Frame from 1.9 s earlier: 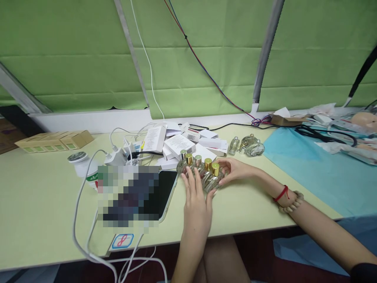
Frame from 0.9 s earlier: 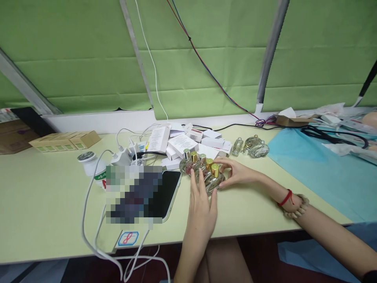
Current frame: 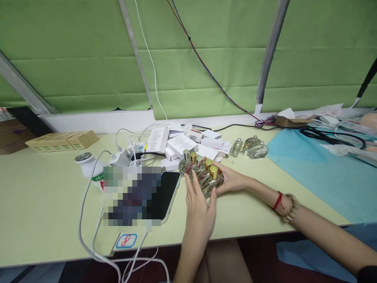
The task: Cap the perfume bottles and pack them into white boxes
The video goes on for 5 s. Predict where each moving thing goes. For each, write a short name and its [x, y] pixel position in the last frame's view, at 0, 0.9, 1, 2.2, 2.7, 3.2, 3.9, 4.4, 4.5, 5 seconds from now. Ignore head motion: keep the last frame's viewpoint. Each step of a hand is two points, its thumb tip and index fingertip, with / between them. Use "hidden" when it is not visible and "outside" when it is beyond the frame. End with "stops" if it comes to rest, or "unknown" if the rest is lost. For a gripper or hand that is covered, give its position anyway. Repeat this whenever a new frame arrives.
left hand: [212, 188]/[193, 171] [210, 186]/[188, 170] [208, 186]/[188, 171] [209, 187]/[196, 170] [205, 187]/[196, 171] [208, 187]/[196, 171] stops
right hand: [212, 195]/[204, 157] [213, 195]/[201, 163] [213, 195]/[200, 165] [214, 192]/[215, 184] [215, 194]/[214, 185] [214, 192]/[215, 186] [215, 190]/[214, 186] [215, 190]/[214, 183] [215, 190]/[214, 183] [234, 144]/[230, 145]

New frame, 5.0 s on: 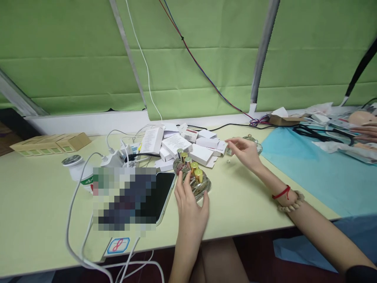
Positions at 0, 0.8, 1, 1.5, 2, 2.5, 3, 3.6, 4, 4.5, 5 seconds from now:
round clear glass perfume bottle: [250, 150] [248, 151] [247, 150] [247, 156] [248, 159] [240, 163] [232, 165] [226, 167] [227, 170] [228, 174] [230, 176]
left hand: [202, 190]/[192, 172] [201, 189]/[191, 173] [202, 189]/[191, 173] [202, 189]/[191, 172] [202, 189]/[191, 173] [202, 189]/[191, 173] [202, 189]/[192, 172] [202, 189]/[192, 172] [202, 189]/[191, 172] [204, 196]/[204, 188] [223, 211]/[228, 210]
right hand: [228, 144]/[225, 145] [253, 141]/[248, 134] [253, 141]/[248, 134] [252, 140]/[249, 135] [260, 135]/[252, 138] [240, 137]/[235, 148] [227, 143]/[224, 157] [221, 153]/[221, 158] [218, 155]/[218, 160] [221, 157]/[218, 162] [218, 159]/[220, 169]

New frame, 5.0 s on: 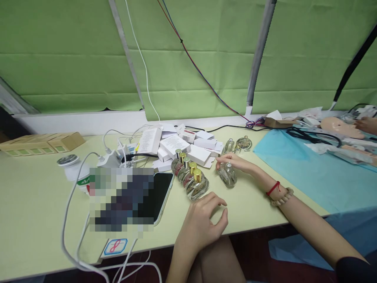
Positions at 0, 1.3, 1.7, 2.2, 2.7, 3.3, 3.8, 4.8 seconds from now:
left hand: [221, 209]/[226, 209] [220, 204]/[223, 195] [220, 204]/[222, 194] [219, 202]/[223, 200] stops
right hand: [216, 159]/[217, 170] [215, 160]/[216, 167] [215, 162]/[216, 168] [226, 149]/[225, 150] [224, 158]/[222, 158] [220, 159]/[219, 159] [224, 154]/[222, 157] [226, 168]/[223, 165]

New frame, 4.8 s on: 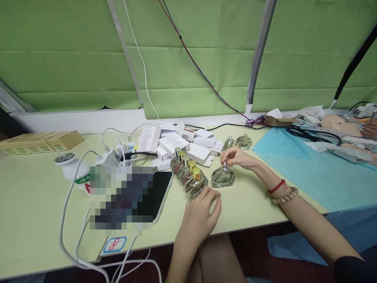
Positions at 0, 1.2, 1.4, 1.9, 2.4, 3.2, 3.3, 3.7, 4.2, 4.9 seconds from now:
silver perfume cap: hidden hidden hidden hidden hidden hidden hidden hidden [232, 155] [226, 164]
right hand: [225, 166]/[222, 163] [226, 173]/[229, 167] [225, 173]/[227, 167] [226, 166]/[226, 162] [226, 173]/[223, 165] [231, 137]/[227, 137] [234, 140]/[233, 139] [237, 151]/[234, 148] [230, 152]/[232, 153] [228, 163]/[222, 159]

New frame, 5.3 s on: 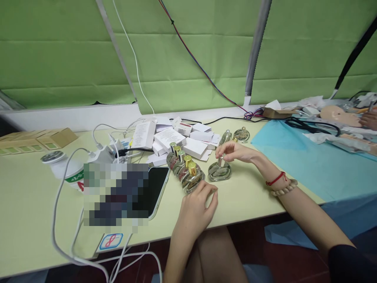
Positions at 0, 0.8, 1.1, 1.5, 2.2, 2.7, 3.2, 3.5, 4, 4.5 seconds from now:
round clear glass perfume bottle: [219, 171] [208, 160] [200, 156] stops
round clear glass perfume bottle: [226, 138] [226, 138] [226, 138] [226, 139] [219, 152] [218, 157] [219, 158] stops
silver perfume cap: [221, 162] [209, 151] [200, 146] stops
right hand: [222, 160]/[219, 158] [212, 166]/[211, 161] [210, 162]/[203, 152] [225, 143]/[227, 126] [218, 143]/[219, 143] [217, 153]/[221, 150] [216, 154]/[216, 153] [222, 142]/[218, 150] [235, 143]/[229, 139] [233, 149]/[227, 147]

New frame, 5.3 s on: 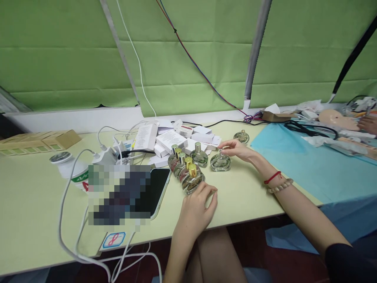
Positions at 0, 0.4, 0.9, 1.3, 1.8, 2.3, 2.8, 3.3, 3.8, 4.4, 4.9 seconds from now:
right hand: [221, 153]/[217, 149] [221, 156]/[218, 150] [222, 150]/[217, 146] [224, 140]/[221, 141] [239, 137]/[237, 134] [240, 147]/[237, 140] [237, 146]/[236, 142] [224, 141]/[221, 140] [223, 154]/[223, 149] [221, 161]/[219, 149] [217, 166]/[212, 154]

